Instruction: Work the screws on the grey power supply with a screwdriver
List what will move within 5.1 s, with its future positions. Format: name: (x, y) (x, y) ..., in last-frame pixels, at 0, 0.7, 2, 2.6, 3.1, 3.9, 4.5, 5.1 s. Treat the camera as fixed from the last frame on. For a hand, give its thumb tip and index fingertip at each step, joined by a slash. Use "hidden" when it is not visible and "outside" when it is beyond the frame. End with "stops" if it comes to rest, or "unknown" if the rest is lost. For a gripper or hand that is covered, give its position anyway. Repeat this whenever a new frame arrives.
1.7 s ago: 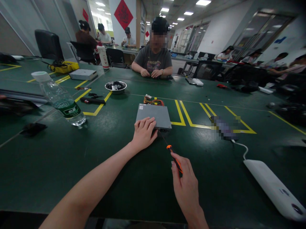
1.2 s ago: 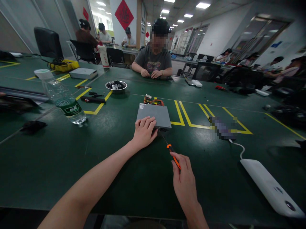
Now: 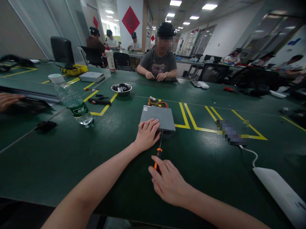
orange and black screwdriver: (158, 156) (163, 155) (170, 157) stops
right hand: (155, 178)/(150, 169) (161, 176)/(155, 167) (167, 152)/(166, 155) (168, 151)/(169, 154) (168, 150)/(167, 152) (170, 148)/(164, 153) stops

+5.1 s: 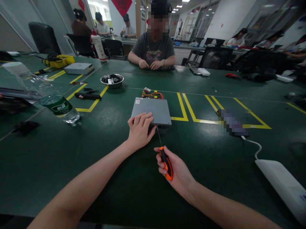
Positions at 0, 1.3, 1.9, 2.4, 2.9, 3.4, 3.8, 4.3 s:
left hand: (154, 127)/(154, 120) (150, 123)/(150, 116) (150, 125)/(151, 120) (149, 126)/(150, 121) (149, 126)/(150, 120) (148, 126)/(150, 118) (148, 128)/(152, 118) (151, 128)/(152, 120)
right hand: (164, 147)/(157, 151) (168, 144)/(161, 150) (166, 149)/(161, 150) (163, 150)/(163, 153) (165, 148)/(165, 153) stops

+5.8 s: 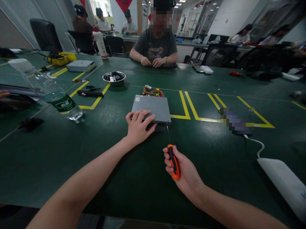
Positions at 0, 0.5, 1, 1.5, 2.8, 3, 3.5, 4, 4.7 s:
orange and black screwdriver: (171, 153) (172, 153) (173, 152) (173, 152) (173, 152) (173, 152) (174, 152) (170, 155) (164, 150)
right hand: (172, 146)/(165, 149) (172, 146)/(168, 150) (170, 147)/(170, 151) (172, 146)/(168, 148) (171, 146)/(170, 150) (173, 145)/(167, 149) (173, 145)/(168, 150) (170, 147)/(165, 153) (163, 143)/(159, 149)

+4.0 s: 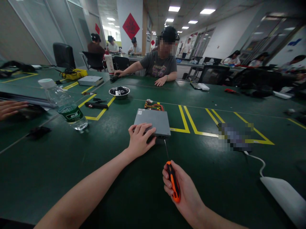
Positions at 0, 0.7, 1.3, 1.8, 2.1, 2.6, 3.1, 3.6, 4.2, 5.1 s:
orange and black screwdriver: (170, 169) (164, 164) (159, 165) stops
right hand: (170, 161)/(165, 167) (163, 156)/(159, 162) (161, 159)/(155, 160) (159, 160)/(153, 160) (159, 161)/(158, 163) (158, 162)/(157, 164) (159, 161)/(157, 162) (159, 161)/(158, 163) (157, 162)/(158, 163) (160, 160)/(153, 161)

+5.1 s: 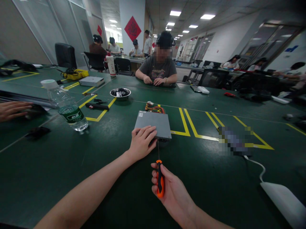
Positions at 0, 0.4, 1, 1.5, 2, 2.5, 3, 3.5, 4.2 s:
orange and black screwdriver: (160, 168) (162, 168) (160, 168) (162, 168) (161, 169) (162, 169) (161, 168) (161, 169) (173, 170)
right hand: (161, 164)/(154, 165) (160, 164)/(158, 166) (161, 163)/(156, 165) (162, 162)/(157, 164) (162, 162)/(156, 164) (162, 161)/(156, 163) (163, 162)/(156, 163) (162, 161)/(156, 163) (174, 163)/(167, 168)

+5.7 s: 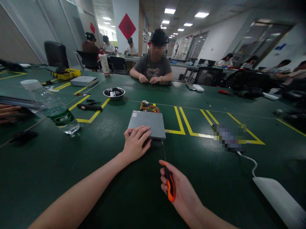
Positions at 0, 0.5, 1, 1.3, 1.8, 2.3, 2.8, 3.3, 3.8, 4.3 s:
orange and black screwdriver: (167, 171) (167, 171) (168, 171) (167, 171) (167, 170) (170, 170) (172, 168) (174, 169) (173, 169) (170, 170)
right hand: (165, 163)/(162, 164) (168, 163)/(160, 165) (166, 164)/(163, 167) (167, 164)/(161, 165) (168, 163)/(161, 167) (168, 178)/(171, 164) (170, 183)/(166, 174) (175, 182)/(173, 168) (174, 181)/(175, 170) (167, 183)/(171, 172)

